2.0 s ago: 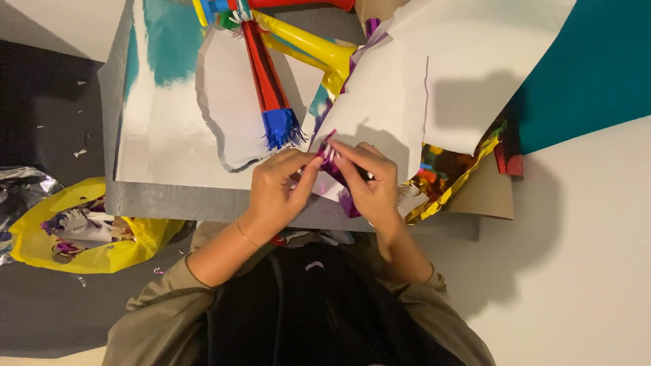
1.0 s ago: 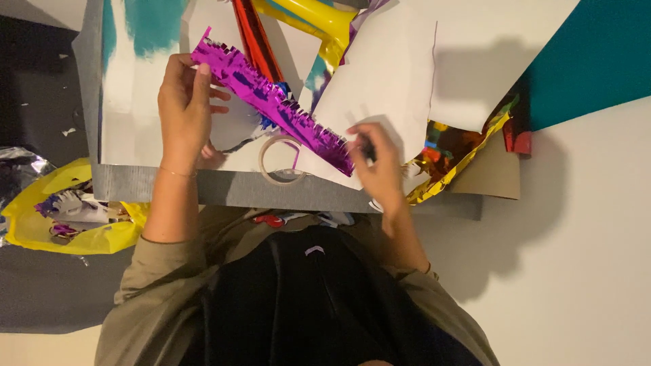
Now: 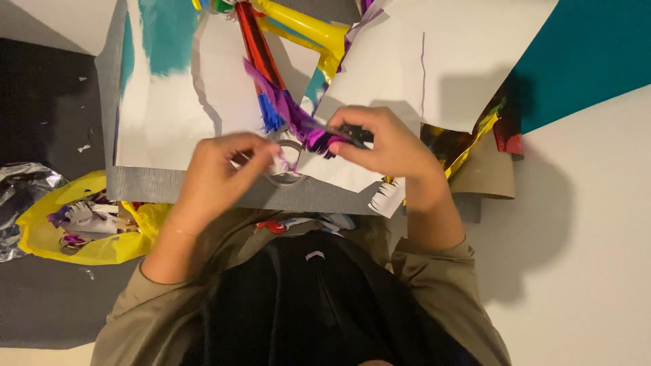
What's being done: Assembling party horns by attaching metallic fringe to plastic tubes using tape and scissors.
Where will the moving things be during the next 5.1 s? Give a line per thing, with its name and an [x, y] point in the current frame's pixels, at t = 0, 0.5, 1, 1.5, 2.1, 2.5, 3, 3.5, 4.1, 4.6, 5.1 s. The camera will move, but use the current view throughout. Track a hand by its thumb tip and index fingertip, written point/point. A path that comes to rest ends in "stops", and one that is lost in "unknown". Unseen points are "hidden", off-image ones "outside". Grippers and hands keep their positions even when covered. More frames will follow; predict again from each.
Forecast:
purple foil fringe strip: [290, 114] [305, 157] [259, 98] [250, 110] [298, 42] [283, 83] [286, 92] [279, 93] [283, 101] [282, 107] [282, 111]
black-handled scissors: [348, 133] [352, 155] [328, 163] [367, 176] [357, 182] [344, 177] [342, 178] [345, 165] [344, 181] [353, 182] [351, 182]
left hand: [274, 142]/[270, 154] [285, 152]/[290, 145] [301, 157]/[306, 148] [285, 128]/[296, 140] [321, 74]/[312, 99] [304, 103]/[308, 129] [308, 117]/[310, 114] [320, 144]/[317, 149] [322, 151]/[321, 153] [327, 156]/[326, 160] [325, 148]/[317, 163]
right hand: [328, 149]/[327, 143] [336, 164]/[336, 157] [329, 156]/[322, 155] [371, 164]/[348, 148] [358, 171]/[353, 140] [341, 168]/[337, 135] [339, 166]/[329, 143] [346, 155]/[344, 130] [337, 164]/[330, 141] [342, 167]/[335, 135] [343, 167]/[333, 147]

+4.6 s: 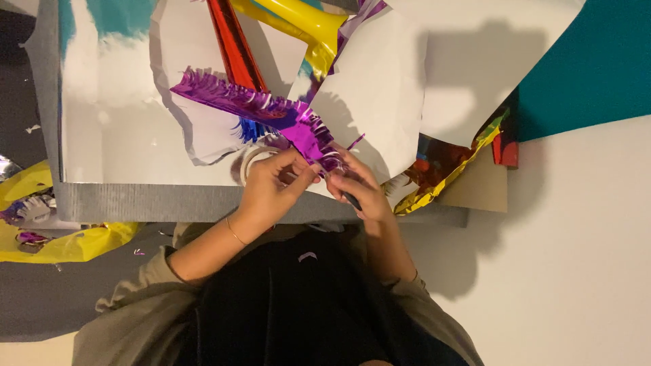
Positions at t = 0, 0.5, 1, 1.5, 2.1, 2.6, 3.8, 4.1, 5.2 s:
purple foil fringe strip: [267, 112] [266, 117] [263, 126] [267, 128] [263, 134] [263, 132] [272, 115] [272, 118] [290, 133]
black-handled scissors: [345, 193] [343, 193] [350, 197] [344, 189] [345, 193] [361, 196] [351, 193] [342, 181] [355, 171]
left hand: [317, 169]/[316, 174] [316, 163]/[307, 178] [320, 165]/[310, 179] [319, 164]/[314, 182] [324, 173]/[313, 180] [310, 162]/[309, 178] [330, 184]/[307, 165] [312, 156]/[312, 172] [309, 156]/[310, 167]
right hand: [333, 178]/[325, 140] [334, 177]/[324, 155] [338, 180]/[329, 141] [338, 164]/[334, 136] [336, 174]/[325, 152] [356, 174]/[355, 137] [337, 172]/[325, 152] [336, 162]/[333, 138] [342, 160]/[345, 133]

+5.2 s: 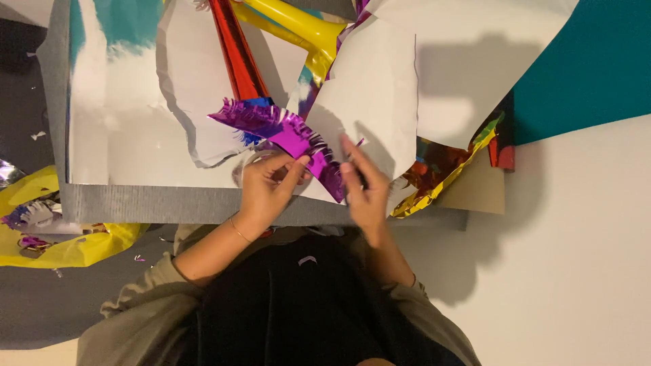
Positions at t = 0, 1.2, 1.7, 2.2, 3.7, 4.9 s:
purple foil fringe strip: [291, 138] [301, 155] [297, 158] [317, 158] [321, 169] [328, 178]
black-handled scissors: [354, 175] [351, 182] [353, 191] [358, 189] [357, 181] [345, 184]
left hand: [309, 161]/[310, 171] [311, 164]/[304, 181] [314, 174]/[315, 178] [308, 161]/[308, 169] [303, 153]/[299, 162] [307, 154]/[307, 160]
right hand: [341, 164]/[344, 137] [332, 171]/[328, 149] [336, 187]/[327, 163] [337, 180]/[333, 145] [337, 168]/[335, 142] [326, 181]/[337, 129]

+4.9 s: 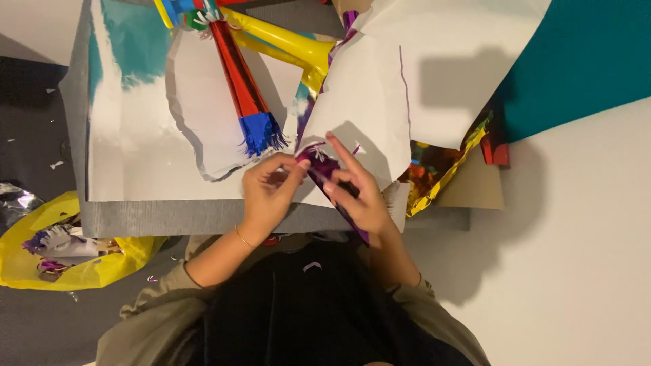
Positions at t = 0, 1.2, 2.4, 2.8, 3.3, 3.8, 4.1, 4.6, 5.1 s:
purple foil fringe strip: [328, 183] [110, 108] [136, 106] [130, 100] [253, 118] [133, 77] [172, 148] [205, 141] [178, 149]
red foil horn with blue fringe: [242, 77] [242, 77] [238, 85] [234, 66] [262, 78] [165, 91] [221, 115] [256, 110] [258, 95]
roll of clear tape: [262, 180] [262, 180] [262, 180] [262, 180] [262, 180] [262, 180] [269, 185] [314, 153] [310, 94]
left hand: [306, 162]/[306, 168] [55, 24]/[76, 25] [231, 68]/[215, 75] [232, 59]/[230, 45] [259, 96]/[254, 65] [141, 3]/[109, 61] [222, 92]/[217, 89] [249, 88]/[240, 89] [246, 91]/[237, 74]
right hand: [325, 185]/[333, 136] [405, 156]/[397, 142] [248, 66]/[245, 59] [251, 57]/[255, 51] [287, 80]/[297, 71] [183, 16]/outside [272, 157]/[284, 150] [323, 143]/[334, 141] [332, 110]/[345, 75]

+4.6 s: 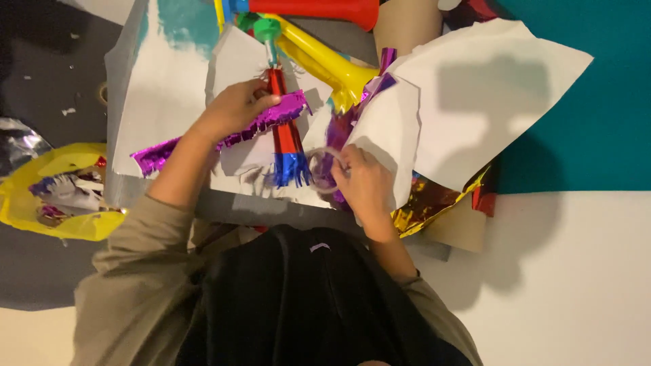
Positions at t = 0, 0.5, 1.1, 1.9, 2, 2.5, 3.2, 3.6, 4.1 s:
purple foil fringe strip: [229, 135] [208, 145] [224, 137] stops
roll of clear tape: [328, 170] [339, 133] [339, 146] [333, 158] [333, 155] [321, 135] [337, 157] [330, 169] [334, 167]
left hand: [281, 98]/[271, 93] [281, 107]/[276, 89] [312, 167]/[333, 134] [325, 188]/[334, 156] [325, 185]/[335, 155] [320, 171]/[322, 136] [325, 170]/[322, 171] [325, 166]/[322, 175] [316, 156]/[315, 165]
right hand: [336, 160]/[346, 161] [355, 144]/[372, 115] [346, 141]/[353, 120] [349, 142]/[343, 137] [348, 149]/[338, 146] [335, 171]/[316, 173] [328, 188]/[332, 185] [332, 197]/[323, 199] [332, 201]/[337, 186]

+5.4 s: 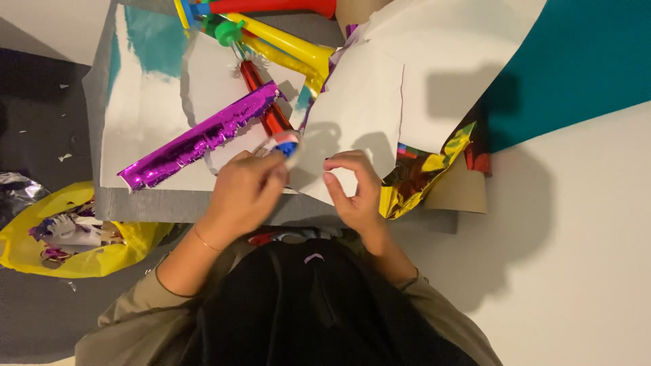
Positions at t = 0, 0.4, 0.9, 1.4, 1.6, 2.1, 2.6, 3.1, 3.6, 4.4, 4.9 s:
roll of clear tape: [277, 155] [309, 163] [318, 161] [310, 154] [311, 153] [305, 152] [317, 156] [316, 127] [307, 130] [315, 134] hidden
left hand: [282, 174]/[281, 185] [314, 187]/[315, 187] [321, 184]/[328, 179] [315, 177]/[322, 172] [316, 175]/[320, 170] [318, 170]/[318, 170] [326, 177]/[330, 173] [330, 145]/[326, 153] [329, 147]/[320, 157] [334, 151]/[324, 161] [330, 156]/[322, 163]
right hand: [327, 171]/[326, 164] [320, 188]/[325, 179] [329, 183]/[338, 194] [323, 173]/[333, 183] [324, 172]/[335, 183] [322, 176]/[333, 180] [343, 176]/[342, 184] [338, 148]/[344, 139] [340, 146]/[336, 147] [336, 155]/[336, 138] [325, 168]/[333, 175]

